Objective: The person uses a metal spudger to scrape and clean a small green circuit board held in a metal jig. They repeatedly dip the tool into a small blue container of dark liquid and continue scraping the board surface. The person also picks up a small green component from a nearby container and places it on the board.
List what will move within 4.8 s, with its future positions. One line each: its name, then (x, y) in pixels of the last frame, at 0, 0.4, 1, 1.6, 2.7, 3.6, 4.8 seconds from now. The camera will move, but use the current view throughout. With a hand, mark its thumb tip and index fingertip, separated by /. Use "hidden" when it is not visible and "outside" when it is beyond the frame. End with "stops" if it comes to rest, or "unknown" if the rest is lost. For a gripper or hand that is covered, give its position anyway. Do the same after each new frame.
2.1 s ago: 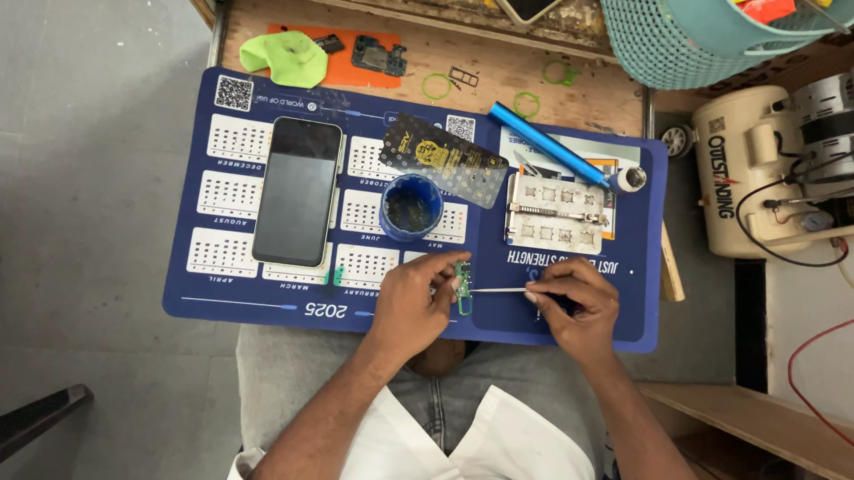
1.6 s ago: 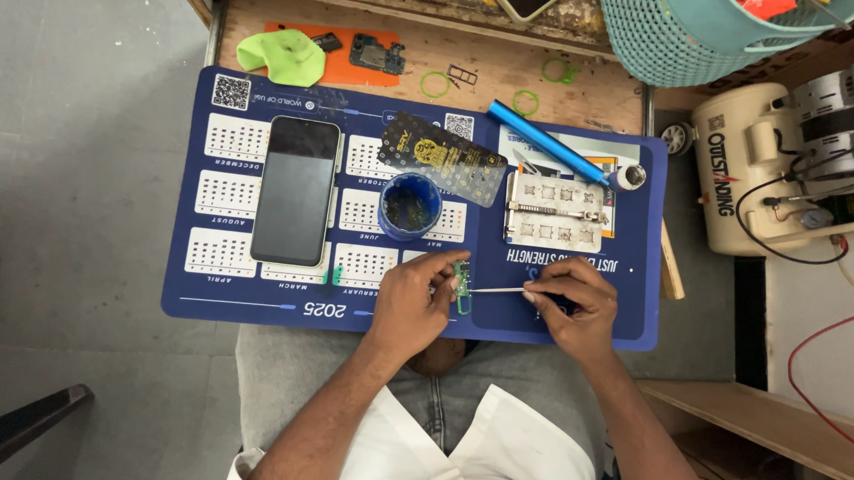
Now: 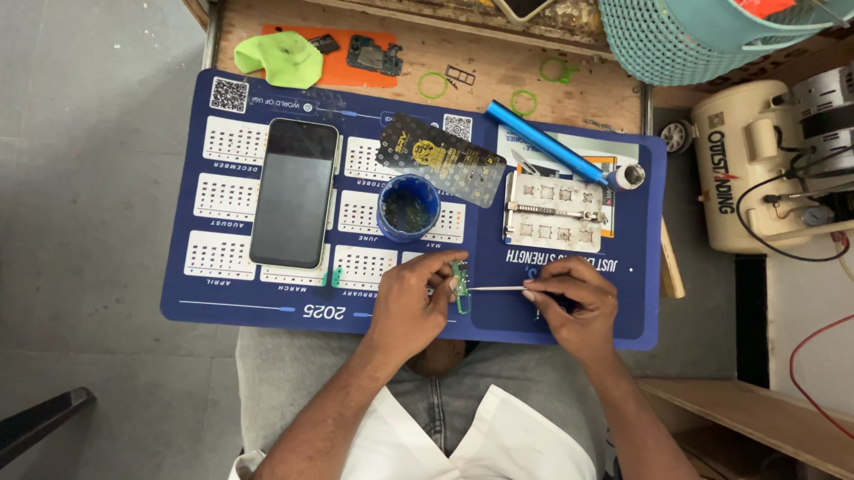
thin metal tweezers: (520, 288) (521, 289) (521, 286) (520, 288) (520, 285) (472, 194) (496, 197)
right hand: (525, 290)/(530, 278) (526, 292)/(529, 280) (526, 289)/(528, 278) (524, 290)/(527, 279) (526, 289)/(529, 279) (491, 199)/(479, 195) (509, 201)/(511, 186)

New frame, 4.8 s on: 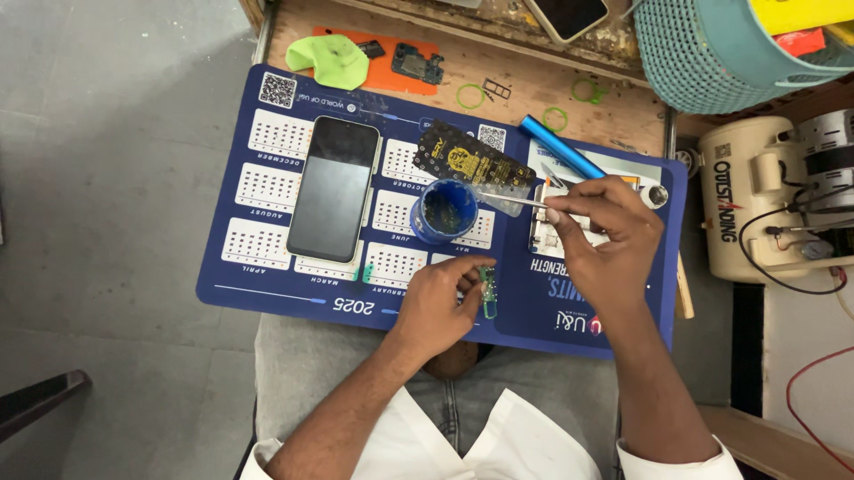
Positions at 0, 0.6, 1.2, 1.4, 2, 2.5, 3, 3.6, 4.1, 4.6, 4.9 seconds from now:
thin metal tweezers: (536, 204) (554, 276) (562, 284) (558, 292) (550, 294) (550, 295) (551, 293) (551, 292) (553, 296) stops
right hand: (548, 209)/(553, 194) (560, 283)/(563, 271) (564, 293)/(571, 284) (560, 301)/(566, 290) (549, 304)/(555, 293) (547, 303)/(553, 293) (549, 302)/(555, 292) (549, 303)/(555, 292) (553, 305)/(559, 295) (554, 307)/(561, 299) (558, 302)/(564, 292)

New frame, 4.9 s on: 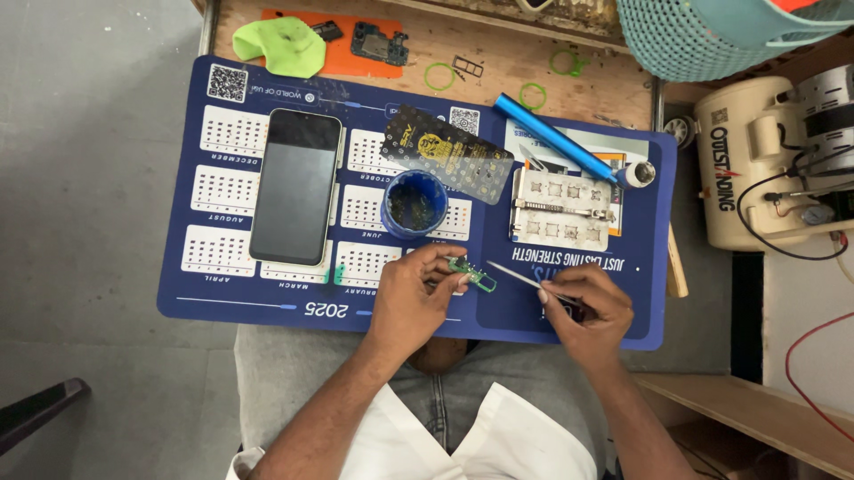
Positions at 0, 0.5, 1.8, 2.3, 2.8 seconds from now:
thin metal tweezers: (534, 284) (577, 254) (507, 324) stops
right hand: (541, 289)/(547, 279) (578, 265)/(587, 252) outside outside unknown

